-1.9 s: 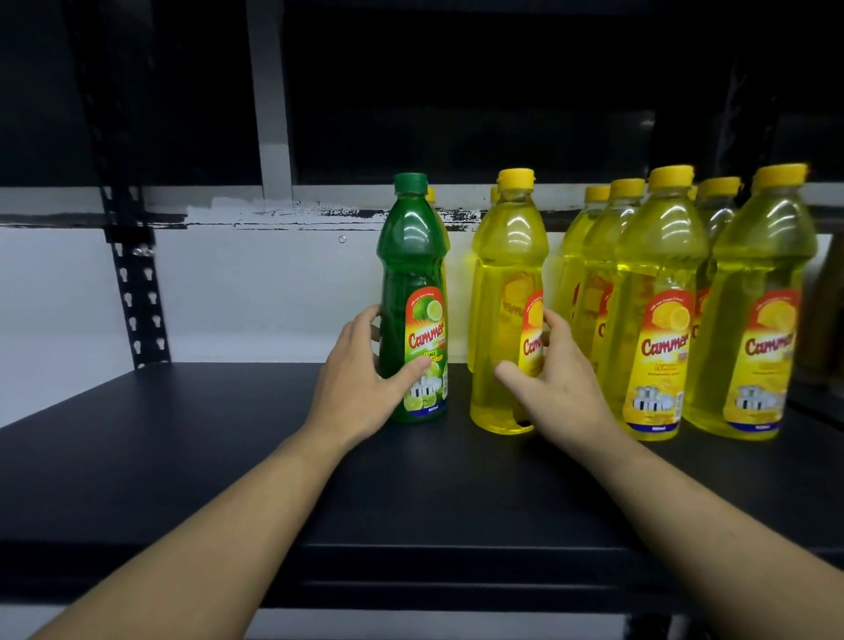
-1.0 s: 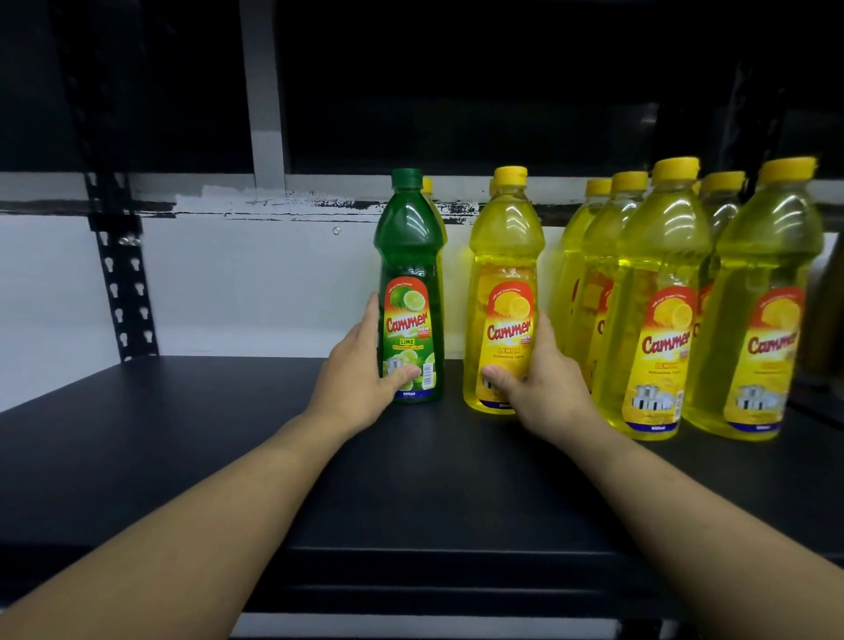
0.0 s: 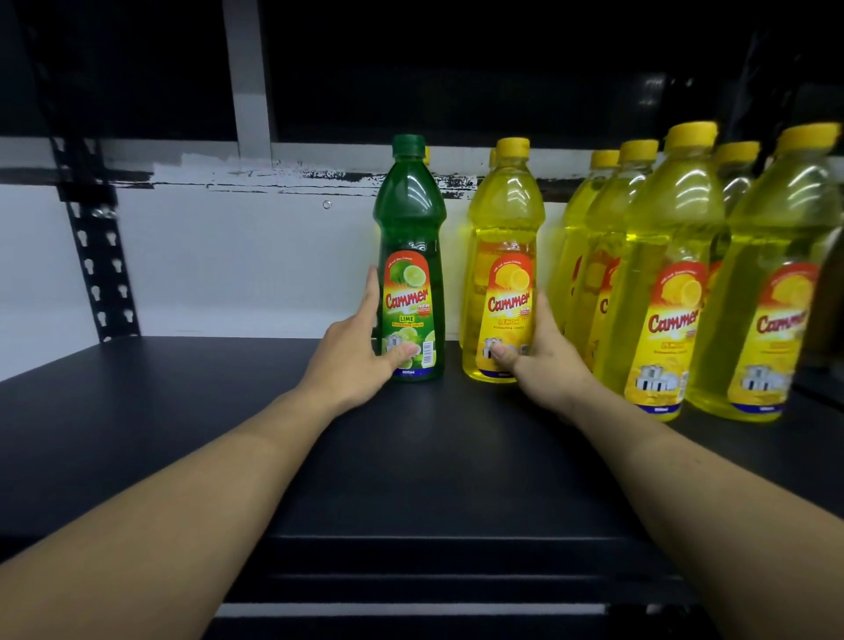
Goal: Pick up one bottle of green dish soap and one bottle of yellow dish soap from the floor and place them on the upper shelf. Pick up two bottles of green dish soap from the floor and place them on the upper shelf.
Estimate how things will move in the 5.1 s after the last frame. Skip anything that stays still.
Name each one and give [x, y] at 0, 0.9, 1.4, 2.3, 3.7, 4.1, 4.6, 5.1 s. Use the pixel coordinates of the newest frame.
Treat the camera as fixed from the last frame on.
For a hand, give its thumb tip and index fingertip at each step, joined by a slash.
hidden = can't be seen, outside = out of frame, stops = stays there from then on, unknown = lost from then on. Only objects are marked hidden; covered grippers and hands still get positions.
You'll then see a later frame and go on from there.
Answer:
left hand: [416, 344]/[372, 261] [423, 358]/[373, 262] [422, 363]/[375, 274] outside/[417, 595] outside outside outside outside
right hand: [487, 345]/[535, 284] [478, 358]/[539, 285] [485, 357]/[543, 283] outside/[523, 636] outside outside outside outside

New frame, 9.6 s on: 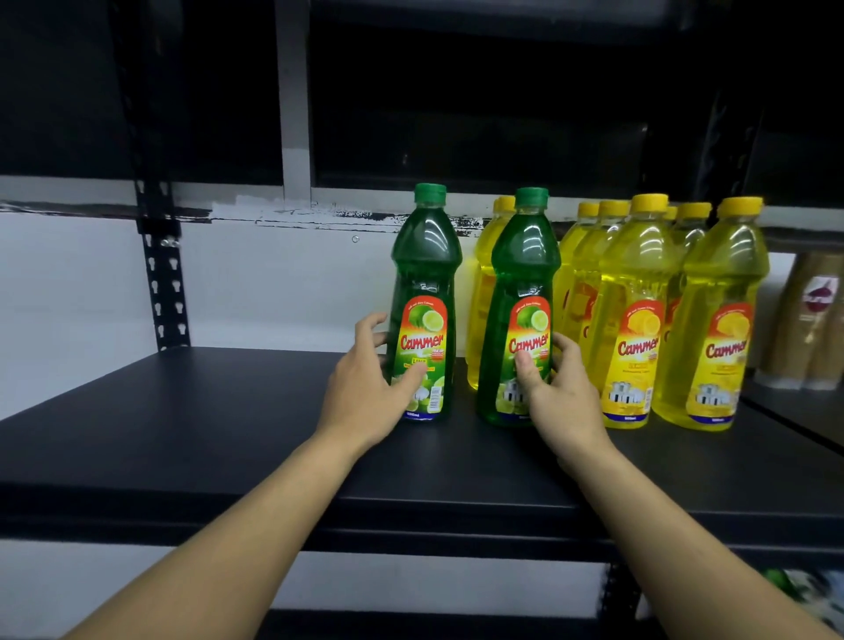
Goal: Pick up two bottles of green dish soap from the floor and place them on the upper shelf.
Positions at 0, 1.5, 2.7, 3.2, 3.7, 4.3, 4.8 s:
green dish soap bottle: [423, 307] [437, 305] [401, 313] [219, 313] [175, 293] [196, 276] [194, 272]
green dish soap bottle: [520, 311] [515, 308] [499, 319] [383, 325] [295, 303] [274, 287] [272, 286]
left hand: [422, 369]/[386, 316] [455, 395]/[406, 314] [438, 389]/[370, 301] [278, 405]/[211, 314] [219, 369]/[173, 325] [228, 333]/[193, 310] [231, 336]/[188, 315]
right hand: [517, 351]/[551, 327] [489, 383]/[539, 333] [470, 395]/[515, 355] [354, 424]/[404, 368] [262, 391]/[315, 352] [246, 358]/[288, 323] [259, 358]/[283, 321]

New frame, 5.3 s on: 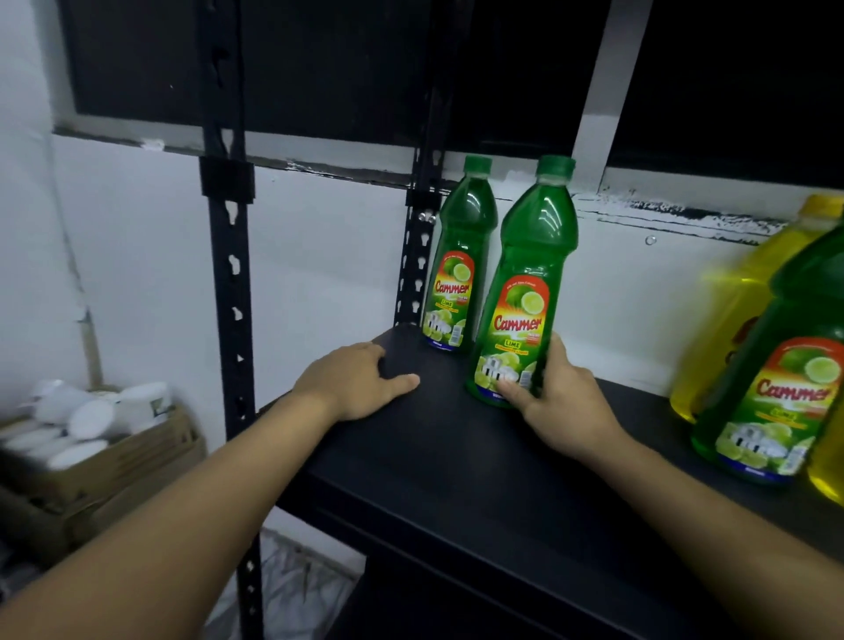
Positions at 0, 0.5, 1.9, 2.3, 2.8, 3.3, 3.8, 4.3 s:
green dish soap bottle: [794, 356] [794, 356] [794, 356] [794, 356] [794, 356] [788, 346] [704, 352] [550, 322]
green dish soap bottle: [525, 286] [461, 267] [453, 262] stops
left hand: [420, 374]/[388, 359] [412, 375]/[383, 354] [413, 373]/[404, 333] [487, 400]/[454, 370] [574, 485]/[522, 419] [578, 484]/[524, 420] [432, 413]/[396, 366] [378, 397]/[378, 382]
right hand: [500, 382]/[528, 343] [441, 355]/[474, 326] [447, 355]/[476, 314] [640, 387]/[649, 356] [744, 391]/outside [728, 423]/[833, 389] [650, 466]/[703, 417] [515, 456]/[558, 364]

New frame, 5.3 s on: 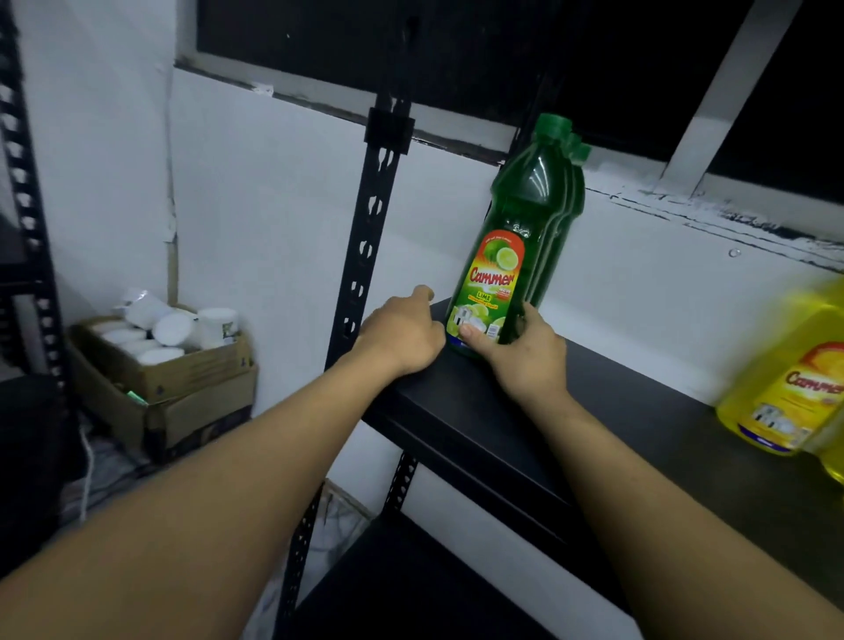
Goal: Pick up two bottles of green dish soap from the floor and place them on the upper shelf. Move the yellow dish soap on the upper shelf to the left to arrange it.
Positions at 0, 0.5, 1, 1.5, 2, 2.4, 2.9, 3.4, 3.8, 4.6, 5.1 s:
yellow dish soap bottle: [798, 369] [798, 369] [798, 369] [798, 369] [798, 369] [798, 369] [798, 369] [834, 345] [814, 345] [676, 295] [637, 274]
left hand: [433, 322]/[428, 295] [469, 305]/[459, 281] [467, 302]/[460, 280] [468, 299]/[457, 278] [469, 298]/[454, 264] [567, 355]/[564, 309] [647, 435]/[598, 381] [645, 439]/[598, 387] [645, 442]/[601, 394] [593, 428]/[565, 383] [593, 428]/[564, 384]
right hand: [459, 327]/[497, 305] [485, 338]/[514, 314] [480, 333]/[513, 313] [480, 330]/[513, 310] [490, 332]/[522, 315] [673, 390]/[696, 377] [775, 402]/outside [754, 393]/outside [744, 400]/[832, 377] [622, 359]/[677, 332] [586, 333]/[639, 316]

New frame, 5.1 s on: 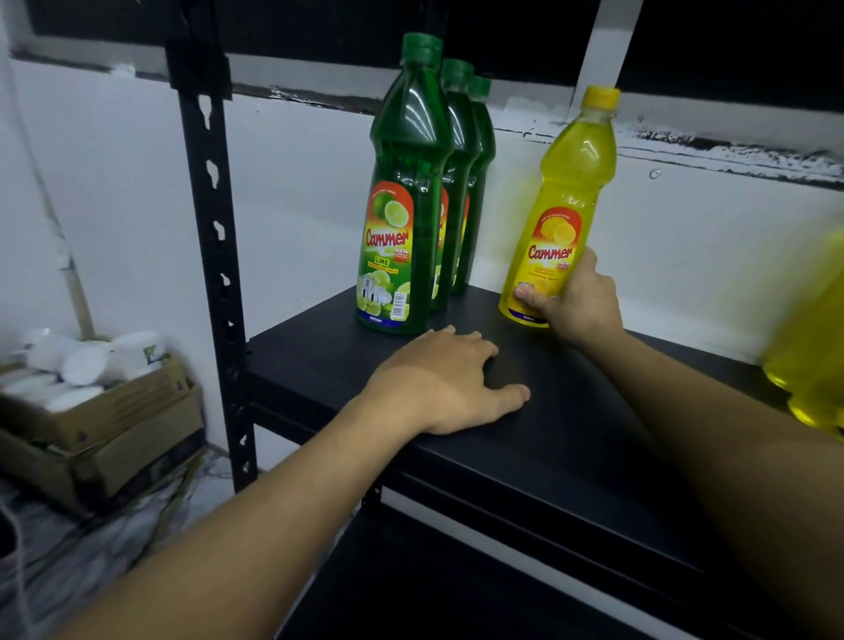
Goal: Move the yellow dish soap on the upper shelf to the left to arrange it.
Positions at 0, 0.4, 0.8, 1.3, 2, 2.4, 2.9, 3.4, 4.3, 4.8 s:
yellow dish soap bottle: [823, 376] [823, 376] [823, 376] [823, 376] outside outside outside [721, 255] [559, 216] [564, 221]
yellow dish soap bottle: [561, 214] [549, 209] [549, 208] [605, 196] stops
left hand: [532, 389]/[501, 346] [532, 390]/[501, 345] [530, 389]/[499, 348] [541, 393]/[500, 358] [735, 449]/[653, 387] [733, 450]/[653, 388] [733, 362]/[691, 321] [646, 359]/[600, 275] [515, 288]/[504, 227] [515, 291]/[503, 216]
right hand: [519, 287]/[570, 258] [510, 281]/[561, 256] [507, 278]/[560, 254] [615, 300]/[672, 251] outside outside [787, 416]/[795, 371] [615, 377]/[633, 317] [520, 314]/[543, 276] [523, 324]/[584, 243]

